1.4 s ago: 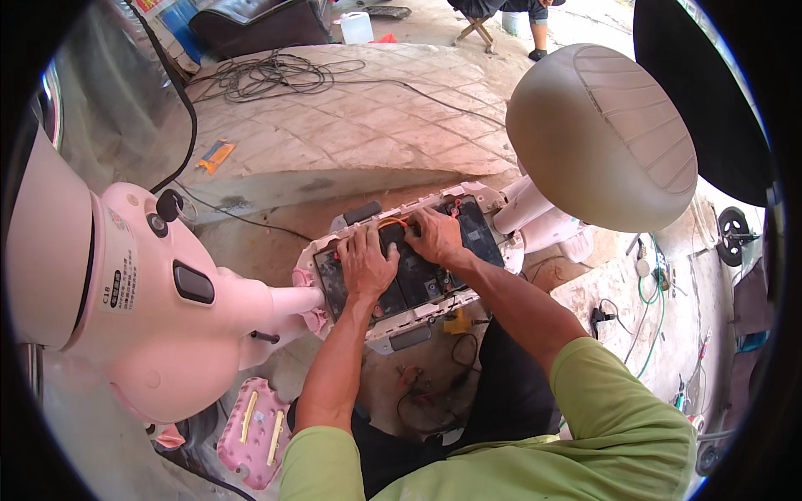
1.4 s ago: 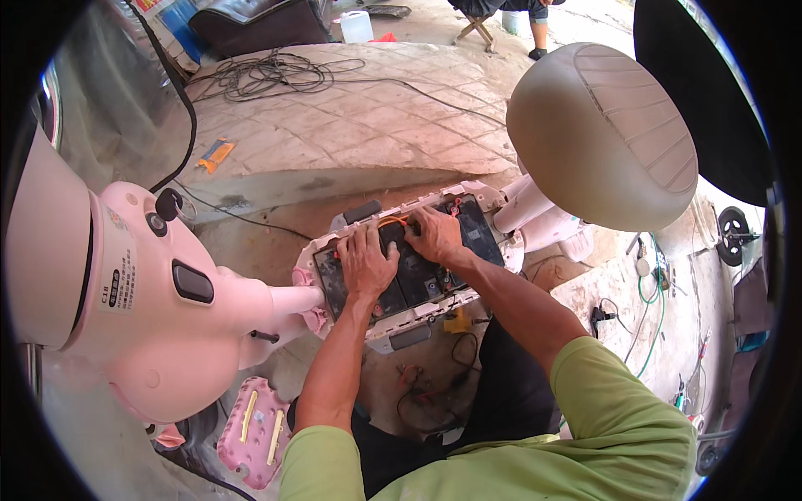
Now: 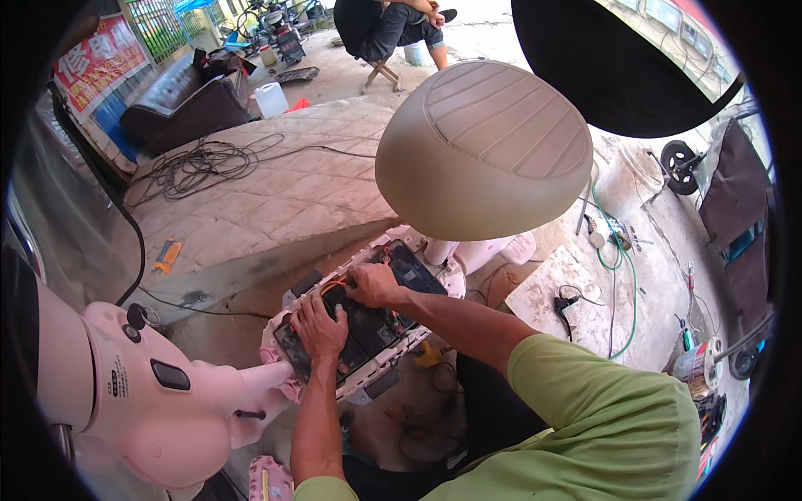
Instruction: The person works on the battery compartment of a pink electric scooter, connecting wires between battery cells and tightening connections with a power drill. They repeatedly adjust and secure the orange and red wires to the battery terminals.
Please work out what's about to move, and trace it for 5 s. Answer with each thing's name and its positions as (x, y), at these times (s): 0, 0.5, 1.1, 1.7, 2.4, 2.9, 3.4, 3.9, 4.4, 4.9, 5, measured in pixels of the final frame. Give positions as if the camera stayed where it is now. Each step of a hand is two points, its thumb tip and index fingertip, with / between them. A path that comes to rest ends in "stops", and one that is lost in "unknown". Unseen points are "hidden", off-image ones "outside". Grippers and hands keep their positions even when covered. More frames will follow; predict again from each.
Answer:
teal cordless drill: hidden hidden hidden hidden (336, 437) (336, 437) (336, 437) (344, 445) (345, 446) (325, 462) (327, 431)
left hand: (337, 308)/(315, 288) (336, 309)/(313, 290) (336, 307)/(314, 288) (337, 304)/(314, 286) (338, 345)/(327, 329) (531, 439)/(523, 420) (466, 466)/(463, 442) (354, 452)/(345, 462) (352, 445)/(353, 446) (341, 474)/(337, 450) (340, 441)/(340, 414)
right hand: (347, 289)/(350, 282) (346, 289)/(348, 281) (343, 287)/(351, 279) (371, 300)/(360, 286) (368, 307)/(356, 285) (369, 297)/(356, 281) (370, 299)/(357, 280) (369, 304)/(355, 285) stops

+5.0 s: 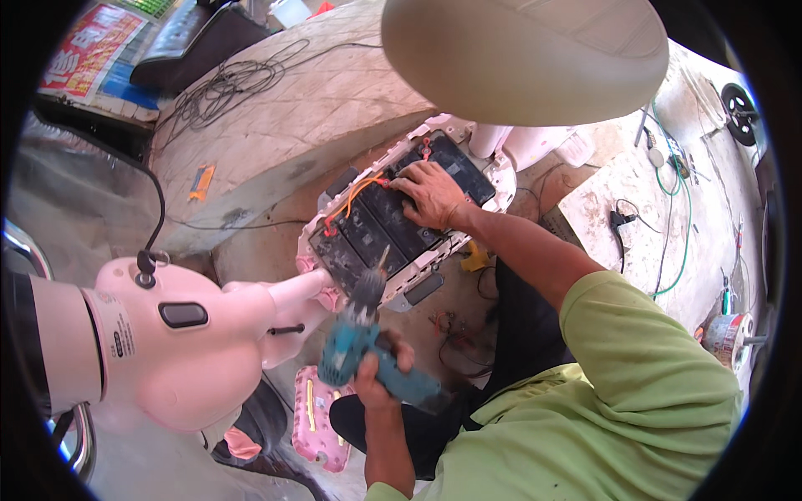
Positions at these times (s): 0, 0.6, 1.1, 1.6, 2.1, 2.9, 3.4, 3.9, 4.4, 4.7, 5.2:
teal cordless drill: (358, 347) (339, 226) (341, 215) (338, 190) (338, 183) (340, 180) (340, 180) (332, 183) (335, 185) (337, 185) (342, 182)
left hand: (371, 358)/(373, 327) (361, 218)/(359, 211) (362, 208)/(359, 200) (363, 191)/(361, 185) (363, 189)/(361, 183) (364, 187)/(364, 180) (365, 186)/(365, 184) (356, 187)/(356, 184) (359, 190)/(358, 185) (360, 191)/(360, 186) (364, 188)/(364, 180)

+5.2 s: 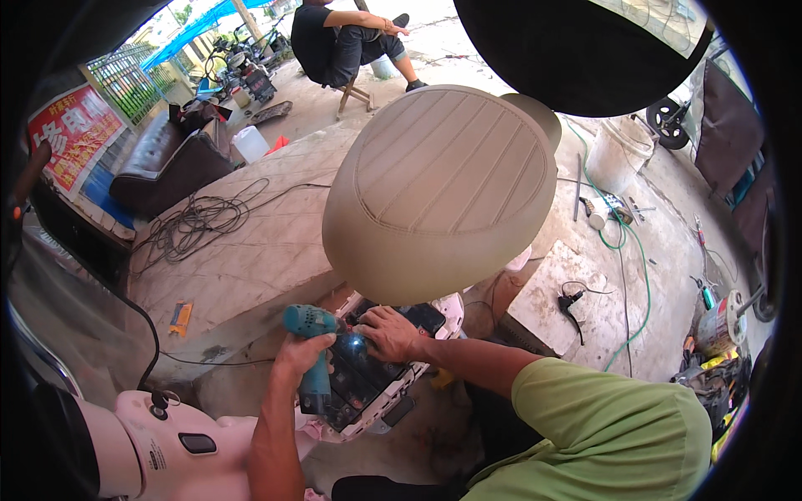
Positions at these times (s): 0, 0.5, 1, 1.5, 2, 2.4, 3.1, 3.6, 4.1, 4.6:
teal cordless drill: (312, 334) (317, 355) (383, 454) (355, 454) (280, 395) (284, 392) (282, 378) stops
left hand: (332, 338)/(330, 330) (336, 356)/(331, 348) (400, 465)/(394, 449) (375, 456)/(366, 444) (297, 387)/(293, 383) (301, 387)/(298, 383) (306, 379)/(304, 376) stops

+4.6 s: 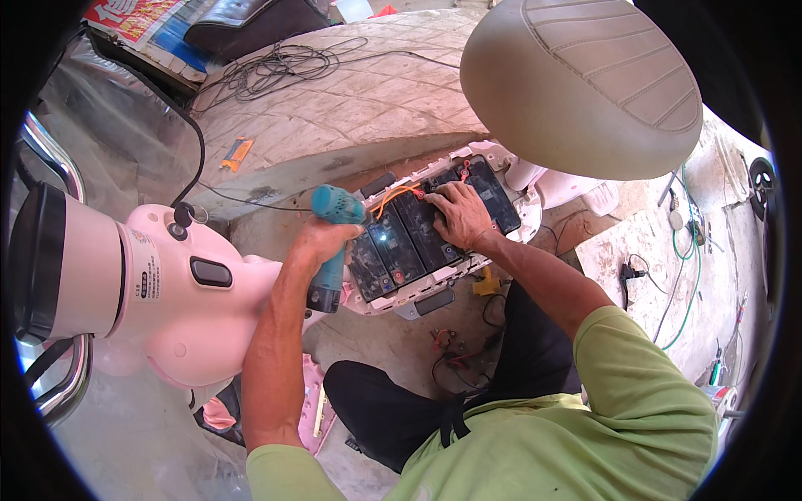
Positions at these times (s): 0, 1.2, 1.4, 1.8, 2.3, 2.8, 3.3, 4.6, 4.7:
teal cordless drill: (336, 219) (336, 218) (335, 218) (327, 222) (346, 235) (341, 229) (340, 222) stops

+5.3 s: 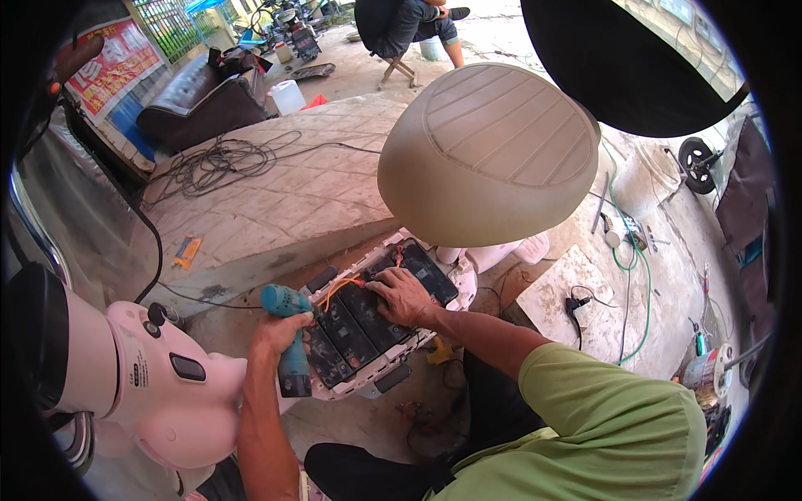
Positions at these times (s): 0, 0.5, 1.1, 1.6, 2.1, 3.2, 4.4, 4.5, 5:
teal cordless drill: (287, 314) (288, 316) (288, 318) (290, 316) (286, 320) (331, 402) (355, 425) stops
left hand: (309, 317)/(307, 313) (308, 318)/(306, 312) (309, 318)/(307, 315) (311, 318)/(309, 315) (309, 320)/(307, 317) (350, 413)/(345, 395) (359, 435)/(348, 434) (360, 427)/(351, 427) (412, 404)/(407, 403)
right hand: (382, 304)/(369, 284) (380, 305)/(368, 284) (381, 305)/(367, 284) (381, 306)/(367, 285) (379, 306)/(367, 285) (381, 302)/(368, 282) (384, 295)/(371, 280) (386, 293)/(374, 278) (388, 288)/(376, 275)

